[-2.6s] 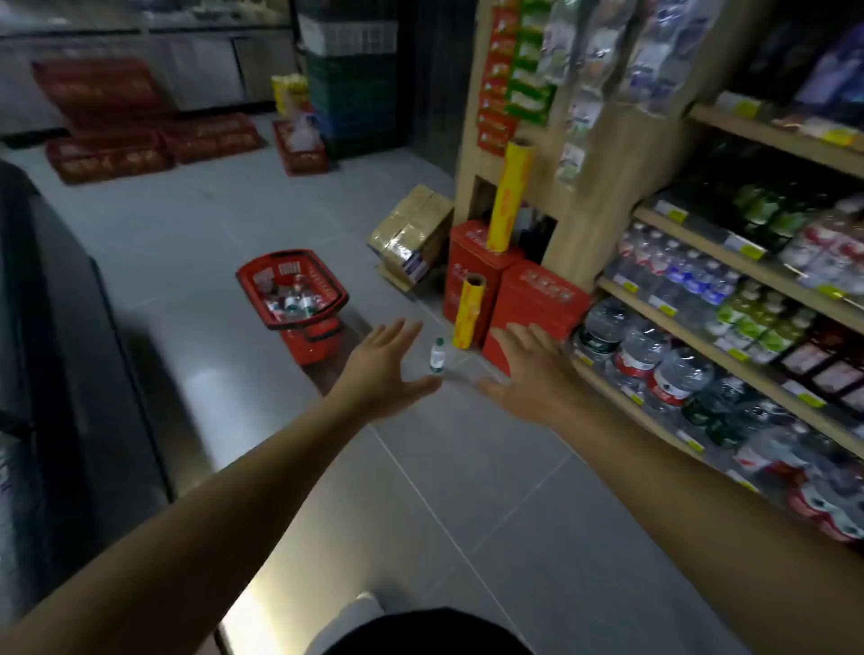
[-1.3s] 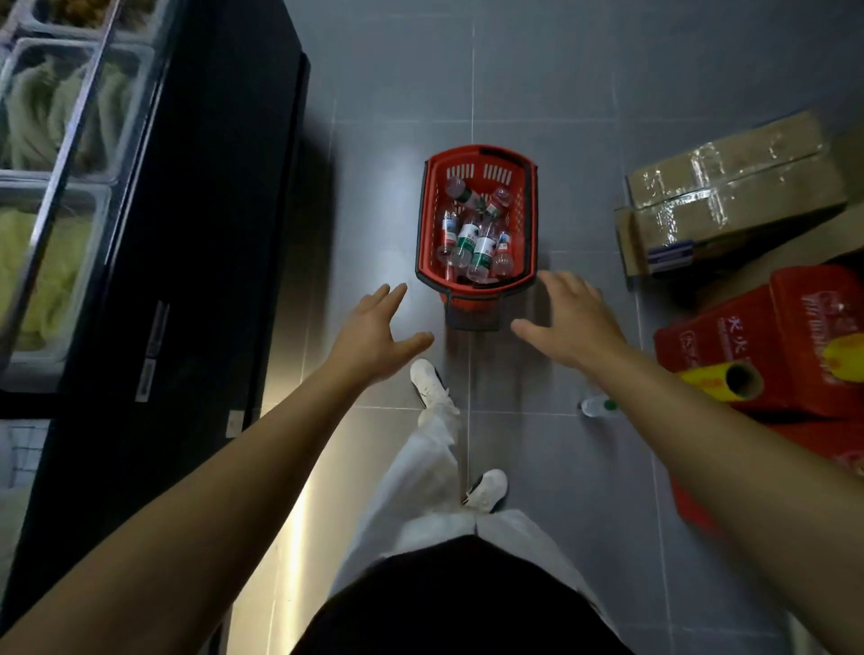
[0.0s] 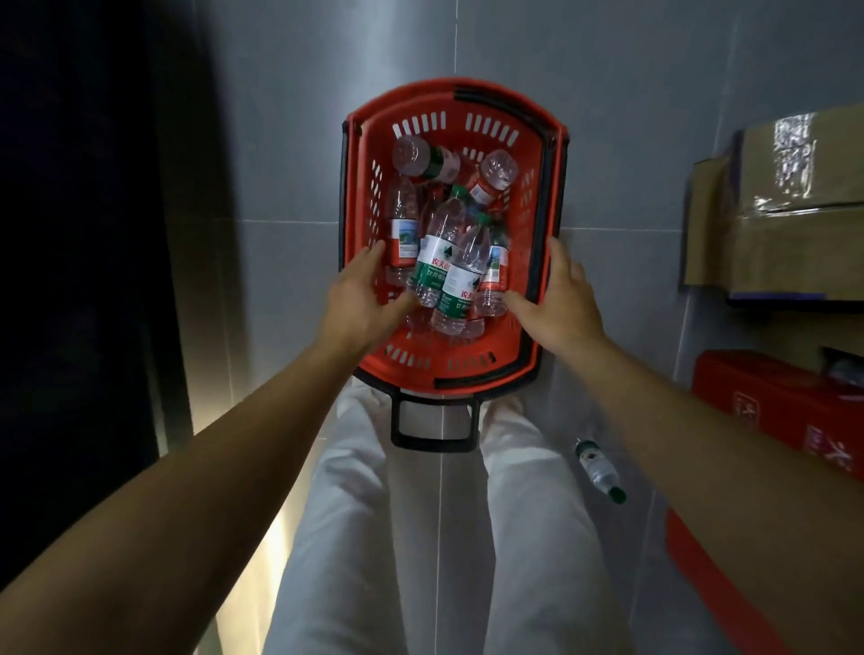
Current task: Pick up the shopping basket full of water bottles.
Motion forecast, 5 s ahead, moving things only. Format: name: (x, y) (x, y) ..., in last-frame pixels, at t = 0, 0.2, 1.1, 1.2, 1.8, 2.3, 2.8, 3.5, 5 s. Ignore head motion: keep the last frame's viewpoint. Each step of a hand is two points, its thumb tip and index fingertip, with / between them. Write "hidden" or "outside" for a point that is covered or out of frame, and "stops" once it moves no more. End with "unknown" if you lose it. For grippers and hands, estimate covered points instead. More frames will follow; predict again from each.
red shopping basket: (452, 243) (452, 240) (455, 244) (456, 246) (453, 330) (464, 535) outside outside outside
left hand: (420, 288)/(384, 240) (394, 260)/(361, 213) (370, 243)/(341, 182) (371, 242)/(342, 181) (368, 286)/(366, 204) (450, 526)/(529, 478) outside outside outside
right hand: (500, 292)/(550, 236) (501, 264)/(547, 217) (520, 251)/(546, 196) (519, 253)/(546, 198) (533, 375)/(596, 334) outside outside outside outside

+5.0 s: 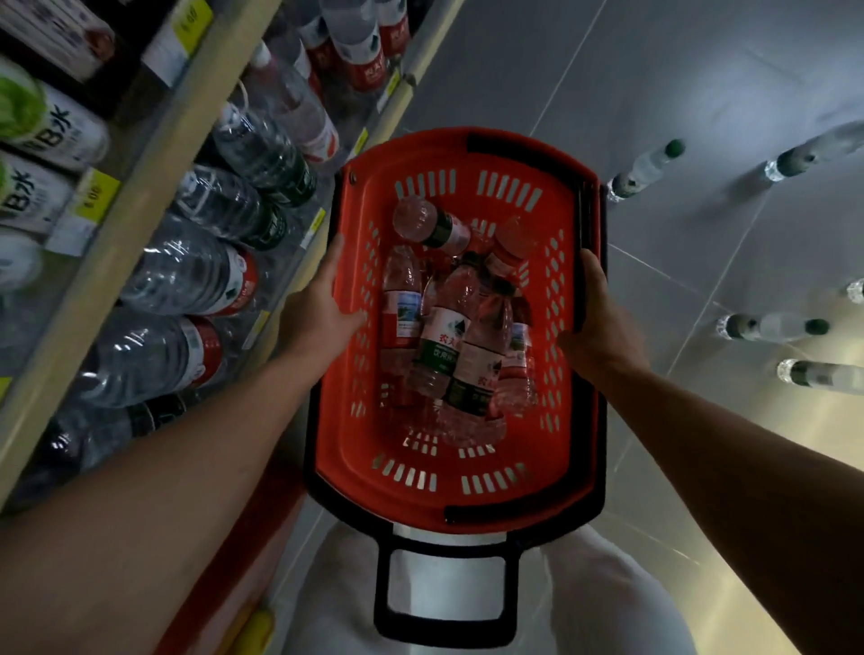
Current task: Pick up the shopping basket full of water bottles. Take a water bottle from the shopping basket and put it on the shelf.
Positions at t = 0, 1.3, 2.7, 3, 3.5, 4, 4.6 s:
red shopping basket: (462, 335) (442, 207) (412, 203) stops
green-capped water bottle: (444, 331) (444, 331) (444, 331) (444, 331) (393, 221) (349, 179) outside
green-capped water bottle: (479, 359) (479, 359) (479, 359) (479, 359) (410, 247) (426, 193) outside
left hand: (364, 314)/(334, 230) (329, 206)/(348, 145) (376, 231)/(370, 188) (404, 196)/(406, 157) (435, 184)/(441, 162) (335, 149)/(326, 116) unknown
right hand: (543, 321)/(590, 248) (488, 231)/(540, 202) (418, 211)/(443, 192) (442, 206)/(450, 197) (435, 201)/(444, 199) (442, 151)/(449, 129) outside

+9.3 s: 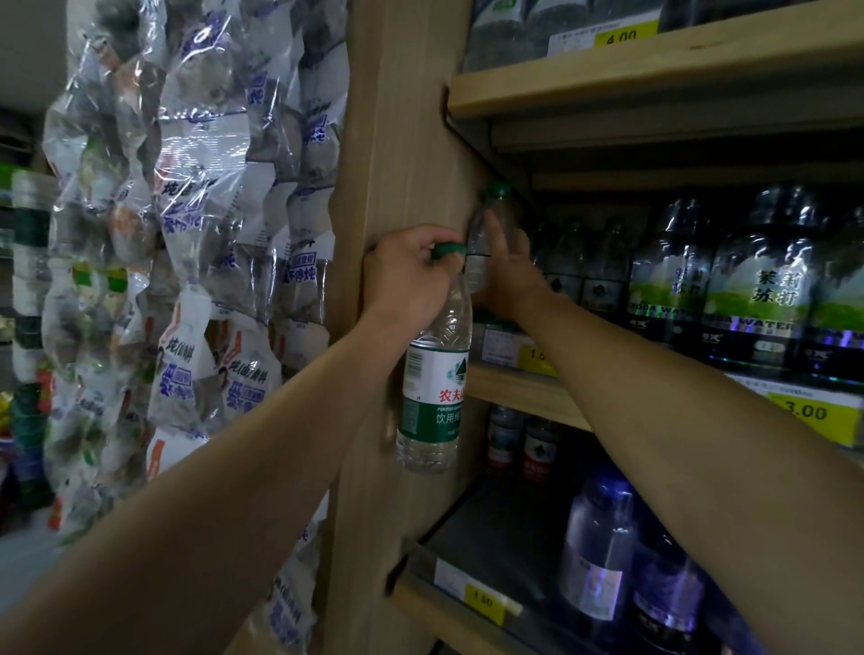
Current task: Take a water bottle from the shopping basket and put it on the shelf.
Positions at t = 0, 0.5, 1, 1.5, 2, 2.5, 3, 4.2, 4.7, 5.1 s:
green-capped water bottle: (435, 362) (436, 366) (435, 367) (433, 365) (457, 298) (523, 186) (518, 255) (487, 255) (481, 265) (497, 265)
green-capped water bottle: (489, 254) (489, 257) (497, 259) (505, 262) (514, 271) stops
left hand: (458, 255)/(464, 234) (456, 257)/(463, 235) (461, 257)/(465, 238) (466, 255)/(470, 236) (491, 175)/(495, 147) (552, 59)/(556, 31) (535, 177)/(535, 150) (494, 287)/(510, 208) (464, 301)/(507, 244) (477, 303)/(515, 250)
right hand: (461, 304)/(490, 212) (503, 327)/(473, 231) (510, 316)/(479, 234) (501, 312)/(480, 235) (536, 264)/(548, 174) (613, 255)/(640, 144) (584, 271)/(608, 176) (553, 283)/(571, 192) (541, 294)/(554, 201) (552, 294)/(564, 200)

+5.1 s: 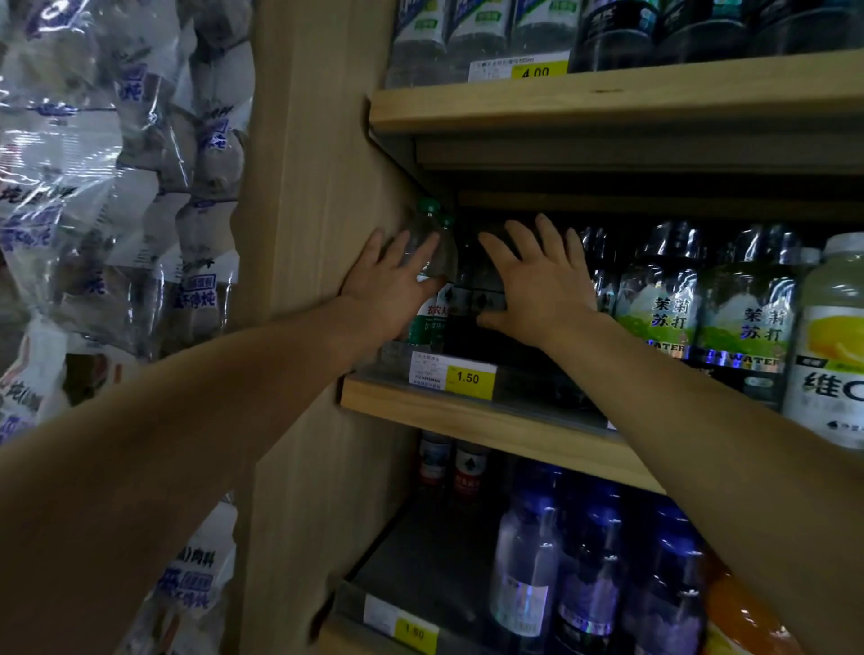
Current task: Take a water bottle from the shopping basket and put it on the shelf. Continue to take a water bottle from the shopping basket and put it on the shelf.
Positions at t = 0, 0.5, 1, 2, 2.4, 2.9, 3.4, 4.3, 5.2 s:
green-capped water bottle: (424, 284) (430, 286) (437, 286) (411, 300) hidden hidden hidden hidden hidden
left hand: (404, 321)/(442, 268) (420, 311)/(449, 274) (426, 313)/(456, 278) (480, 472)/(465, 390) outside unknown
right hand: (477, 313)/(487, 222) (478, 311)/(485, 224) (488, 309)/(489, 228) (547, 526)/(576, 414) outside unknown

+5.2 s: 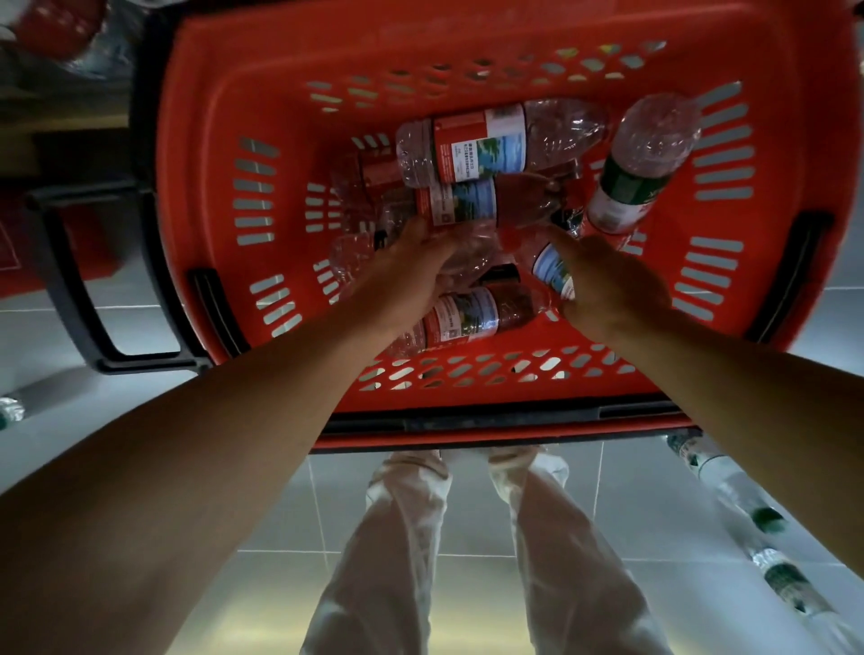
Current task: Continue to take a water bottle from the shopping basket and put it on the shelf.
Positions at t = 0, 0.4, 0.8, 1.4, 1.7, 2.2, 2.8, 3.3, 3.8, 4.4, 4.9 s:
red-capped water bottle: (425, 259) (414, 195) (302, 247) hidden hidden hidden hidden hidden hidden hidden hidden
red-capped water bottle: (558, 270) (583, 283) (621, 326) hidden hidden hidden hidden hidden hidden hidden hidden
left hand: (485, 270)/(480, 246) (417, 200)/(400, 109) (295, 205)/(218, 67) unknown
right hand: (565, 303)/(548, 220) (587, 344)/(597, 240) (584, 385)/(726, 165) unknown

